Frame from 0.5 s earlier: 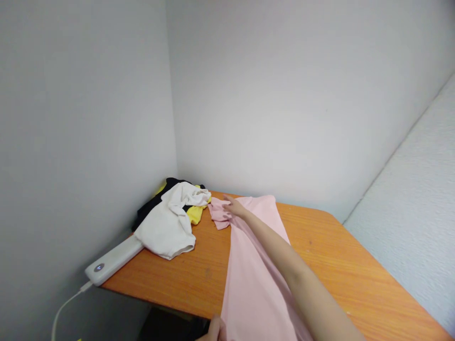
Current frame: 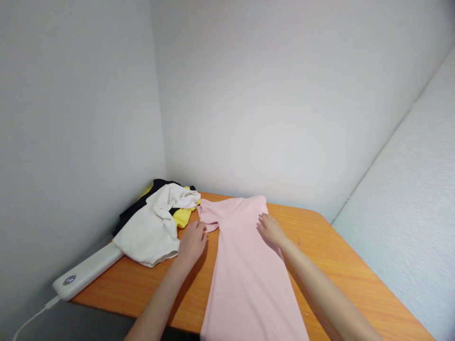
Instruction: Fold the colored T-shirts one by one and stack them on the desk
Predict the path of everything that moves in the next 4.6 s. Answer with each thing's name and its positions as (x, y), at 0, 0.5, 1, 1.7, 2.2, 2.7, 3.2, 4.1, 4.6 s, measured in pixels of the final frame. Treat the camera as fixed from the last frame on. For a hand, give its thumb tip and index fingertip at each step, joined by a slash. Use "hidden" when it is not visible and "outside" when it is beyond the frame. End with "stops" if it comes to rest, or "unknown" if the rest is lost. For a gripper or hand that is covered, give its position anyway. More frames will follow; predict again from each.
pink T-shirt: (247, 265) (263, 256) (253, 242) (252, 239) (259, 244) (261, 244) (263, 236) (256, 251) (261, 255)
left hand: (205, 234)/(206, 233) (227, 222)/(224, 223) (214, 204)/(213, 198) (209, 202)/(209, 204) (210, 207)/(209, 207) (211, 207)/(210, 204) (210, 206)/(210, 203) (207, 203)/(207, 201) (207, 203)/(206, 200)
right hand: (258, 226)/(257, 217) (272, 226)/(271, 222) (244, 201)/(241, 201) (239, 198)/(238, 199) (260, 202)/(260, 199) (264, 209)/(268, 203) (241, 230)/(236, 222) (247, 218)/(246, 214) (258, 224)/(263, 214)

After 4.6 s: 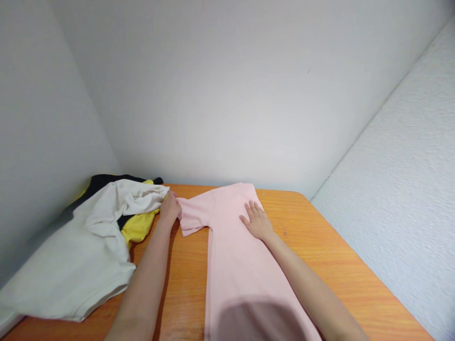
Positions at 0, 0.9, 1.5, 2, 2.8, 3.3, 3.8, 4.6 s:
pink T-shirt: (245, 254) (240, 253) (241, 254) (242, 258) (240, 249) (242, 247) (240, 246) (233, 252)
left hand: (176, 201)/(176, 196) (176, 200)/(174, 195) (195, 184)/(193, 177) (236, 193)/(237, 193) (233, 206)/(231, 199) (227, 186)/(224, 184) (227, 190)/(223, 187) (232, 200)/(227, 192)
right hand: (241, 217)/(246, 205) (210, 230)/(219, 209) (212, 231)/(220, 209) (217, 227)/(216, 219) (215, 230)/(214, 226) (216, 235)/(212, 231) (215, 233)/(212, 229) unknown

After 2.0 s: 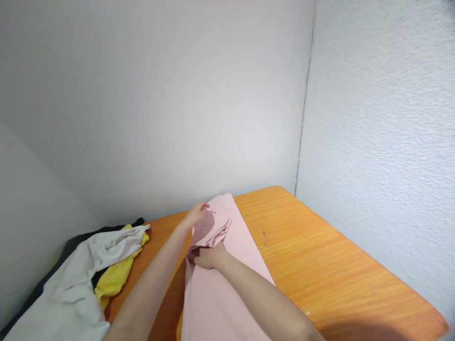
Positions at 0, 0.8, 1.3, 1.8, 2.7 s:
pink T-shirt: (226, 275) (226, 266) (227, 263) (227, 262) (224, 271)
left hand: (208, 209)/(211, 209) (212, 223)/(211, 215) (203, 204)/(200, 204) (205, 208)/(202, 206) (211, 217)/(207, 210)
right hand: (191, 252)/(194, 243) (192, 255)/(194, 250) (192, 260)/(191, 257) (192, 258)/(192, 254) unknown

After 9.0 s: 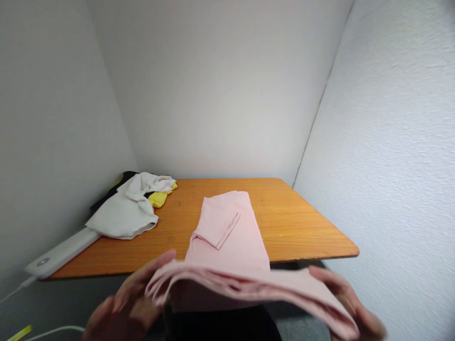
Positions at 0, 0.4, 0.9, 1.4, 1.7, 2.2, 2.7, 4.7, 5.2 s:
pink T-shirt: (229, 251) (229, 224) (232, 226) (231, 228) (229, 224) (225, 223) (227, 224) hidden (306, 219)
left hand: (108, 290)/(162, 263) (206, 194)/(201, 188) (229, 231)/(226, 217) stops
right hand: (364, 307)/(310, 276) (252, 201)/(250, 196) (233, 208)/(235, 197) (225, 210)/(227, 200) (225, 209)/(227, 200) (222, 223)/(225, 211) (245, 207)/(256, 208) unknown

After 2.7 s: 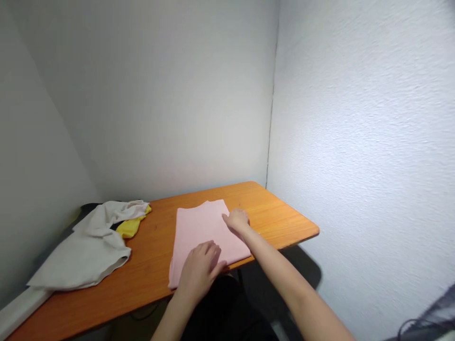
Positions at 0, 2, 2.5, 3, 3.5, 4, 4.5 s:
pink T-shirt: (206, 237) hidden (274, 214) stops
white T-shirt: (87, 248) (87, 248) (89, 245) (150, 261) (147, 260) (149, 265) (181, 267)
left hand: (220, 260)/(219, 250) (203, 244)/(202, 230) (102, 270)/(106, 273) (196, 257)/(190, 267) (187, 250)/(184, 262) (190, 262)/(188, 267) (130, 245)/(131, 250)

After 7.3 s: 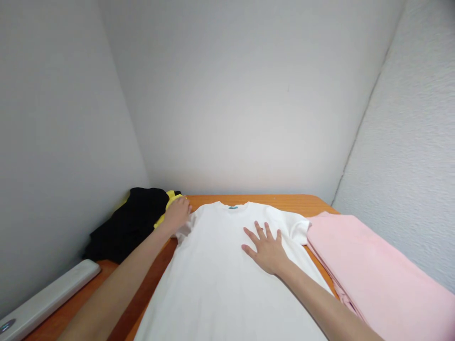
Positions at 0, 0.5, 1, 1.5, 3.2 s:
white T-shirt: (227, 275) (227, 275) (227, 275) (238, 282) (243, 280)
left hand: (190, 208)/(187, 204) (200, 219)/(196, 210) (239, 228)/(233, 215) (249, 266)/(239, 246) outside
right hand: (243, 245)/(246, 229) (244, 244)/(246, 228) (249, 238)/(253, 223) (298, 205)/(302, 210) (292, 206)/(294, 211)

